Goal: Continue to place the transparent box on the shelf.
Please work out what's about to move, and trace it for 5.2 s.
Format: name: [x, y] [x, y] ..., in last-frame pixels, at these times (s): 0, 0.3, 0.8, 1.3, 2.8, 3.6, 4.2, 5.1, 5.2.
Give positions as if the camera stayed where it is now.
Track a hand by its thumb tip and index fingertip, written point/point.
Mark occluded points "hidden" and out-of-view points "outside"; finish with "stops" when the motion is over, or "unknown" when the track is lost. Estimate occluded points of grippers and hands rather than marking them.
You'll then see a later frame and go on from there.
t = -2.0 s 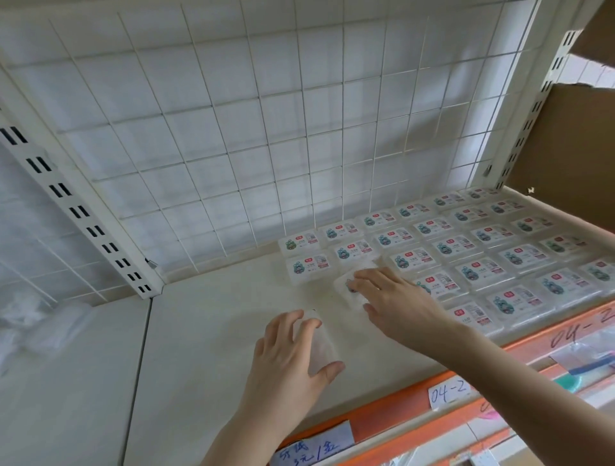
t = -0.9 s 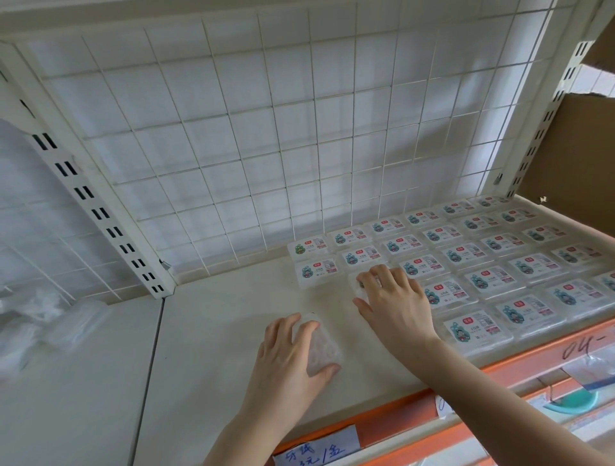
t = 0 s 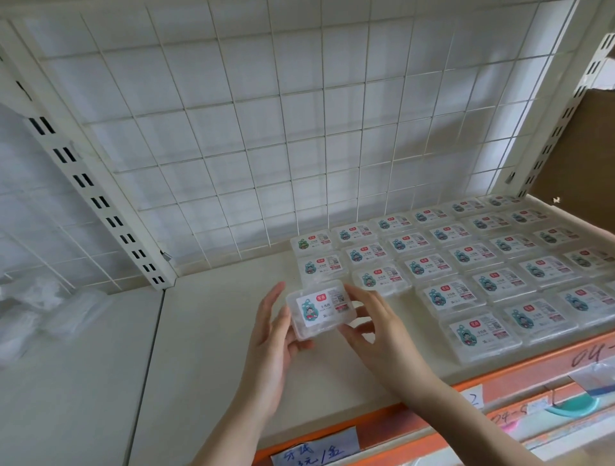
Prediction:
clear plastic floss box: [321, 308] [321, 312] [329, 303] [333, 292] hidden hidden hidden [333, 293] [333, 293]
clear plastic floss box: hidden hidden hidden hidden hidden outside outside [285, 339] [290, 336]
clear plastic floss box: hidden hidden hidden hidden hidden outside outside [350, 328] [359, 332]
left hand: [291, 307]/[291, 282] [316, 316]/[306, 292] [323, 329]/[320, 303] [333, 324]/[329, 299] outside outside outside [274, 323]/[276, 316] [279, 317]/[279, 318]
right hand: [341, 324]/[340, 285] [357, 313]/[344, 299] [379, 309]/[367, 296] [380, 320]/[370, 294] outside outside outside/[10, 317] [356, 326]/[354, 291] [365, 329]/[366, 293]

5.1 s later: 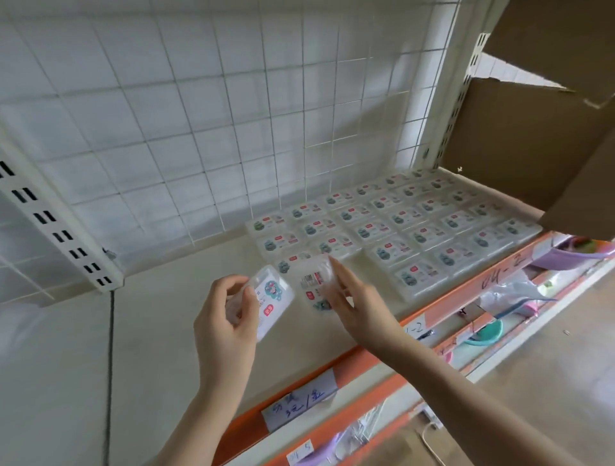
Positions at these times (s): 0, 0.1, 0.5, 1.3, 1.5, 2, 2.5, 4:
clear plastic floss box: [261, 302] [265, 301] [261, 298] [308, 265] [314, 263] [353, 277] [352, 276] [356, 264]
clear plastic floss box: [318, 283] [326, 286] [321, 321] [329, 322] [329, 322] [333, 319] [299, 302] [318, 285]
left hand: [250, 288]/[250, 283] [252, 285]/[252, 287] [253, 292]/[234, 281] [314, 274]/[292, 266] [310, 271]/[300, 263] [354, 346]/[331, 294] [308, 327]/[291, 285] [318, 313]/[310, 285]
right hand: [322, 283]/[316, 253] [330, 284]/[326, 255] [320, 302]/[306, 291] [304, 292]/[316, 243] [310, 289]/[318, 237] [360, 292]/[336, 252] [344, 301]/[340, 278] [353, 280]/[345, 280]

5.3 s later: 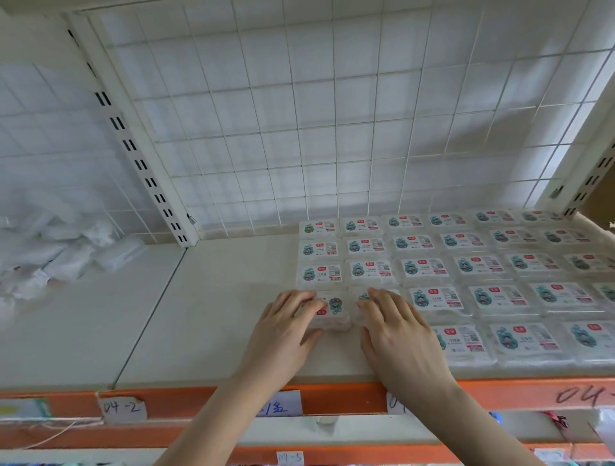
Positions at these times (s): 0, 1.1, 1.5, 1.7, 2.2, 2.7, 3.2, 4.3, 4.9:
clear plastic floss box: [119, 254] [119, 254] [119, 254] [119, 254] [110, 254] [122, 262] [132, 261] [293, 295] [342, 311]
clear plastic floss box: hidden [72, 259] [72, 259] [72, 259] [54, 267] [61, 255] [56, 249] [245, 293] [265, 293]
left hand: [320, 335]/[320, 306] [126, 338]/[144, 329] [43, 342]/[67, 328] [20, 344]/[51, 331] outside/[11, 273] [32, 262]/[37, 235] [30, 268]/[33, 248] [221, 283]/[218, 266] [249, 284]/[250, 269]
right hand: [375, 327]/[368, 308] [153, 334]/[142, 331] [69, 325]/[62, 322] [59, 313]/[54, 303] [95, 273]/[95, 242] [94, 280]/[105, 256] [95, 273]/[116, 251] [289, 288]/[289, 268] [339, 311]/[357, 288]

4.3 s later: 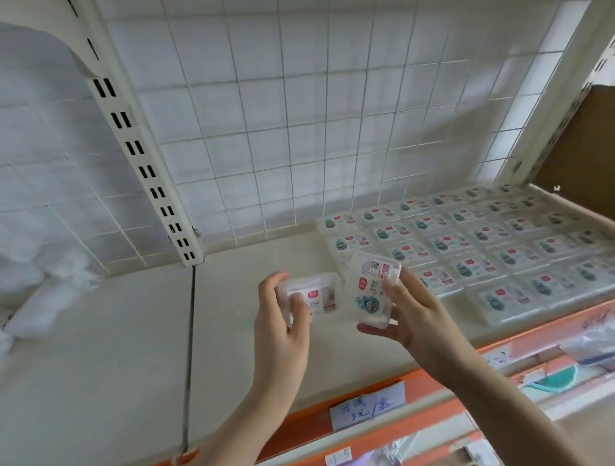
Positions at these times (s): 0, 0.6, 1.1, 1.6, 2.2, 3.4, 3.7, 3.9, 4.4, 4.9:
clear plastic floss box: [372, 289] [422, 295] [457, 321] [454, 324] [454, 321] [456, 318] stops
clear plastic floss box: [310, 299] [353, 287] [381, 285] [392, 293] [414, 333] [480, 331] [489, 333] [507, 323] stops
left hand: [303, 291]/[295, 274] [345, 285]/[344, 269] [359, 286]/[362, 269] [359, 292]/[358, 277] [382, 334]/[372, 323] [384, 325]/[383, 314] [376, 324]/[378, 314] [377, 312]/[379, 302] [373, 309]/[376, 299] [228, 356]/[229, 347]
right hand: [382, 281]/[368, 263] [429, 293]/[441, 268] [461, 317]/[466, 281] [447, 335]/[439, 310] [449, 335]/[442, 308] [459, 310]/[441, 296] [455, 310]/[436, 296] [465, 308]/[447, 300] [432, 297]/[413, 292] [280, 308]/[262, 305]

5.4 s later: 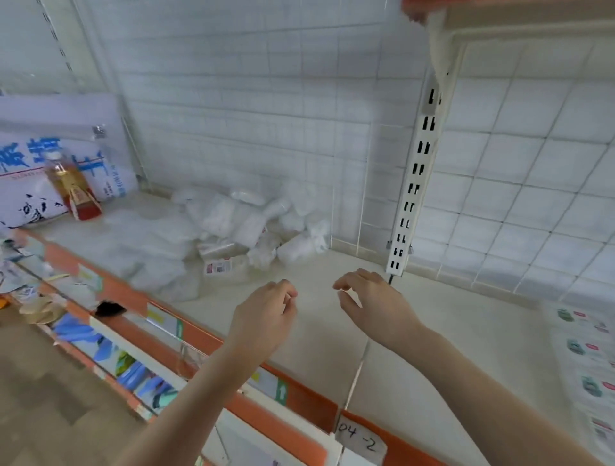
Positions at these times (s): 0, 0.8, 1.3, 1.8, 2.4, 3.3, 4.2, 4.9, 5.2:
clear plastic floss box: hidden [236, 218] [221, 216] [230, 200] [316, 212] outside outside outside outside
clear plastic floss box: hidden hidden [155, 231] [161, 231] [249, 222] outside outside outside outside
left hand: [290, 293]/[295, 287] [185, 240]/[188, 221] [185, 239]/[179, 214] [185, 234]/[175, 220] [241, 213]/[242, 214] outside outside outside outside
right hand: [340, 289]/[333, 283] [243, 241]/[248, 218] [216, 238]/[231, 198] [221, 208]/[242, 192] [322, 212]/[318, 222] outside outside outside outside

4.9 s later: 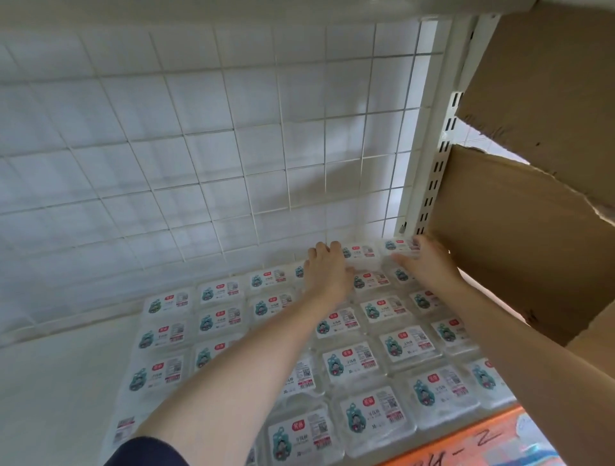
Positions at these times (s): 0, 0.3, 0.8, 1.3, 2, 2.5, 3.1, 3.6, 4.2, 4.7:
left hand: [348, 263]/[338, 245] [351, 260]/[336, 248] [357, 262]/[341, 244] [280, 278]/[283, 273] outside outside outside outside outside outside
right hand: [391, 254]/[408, 238] [399, 252]/[401, 234] [416, 252]/[410, 231] [330, 253]/[317, 251] outside outside outside outside outside outside

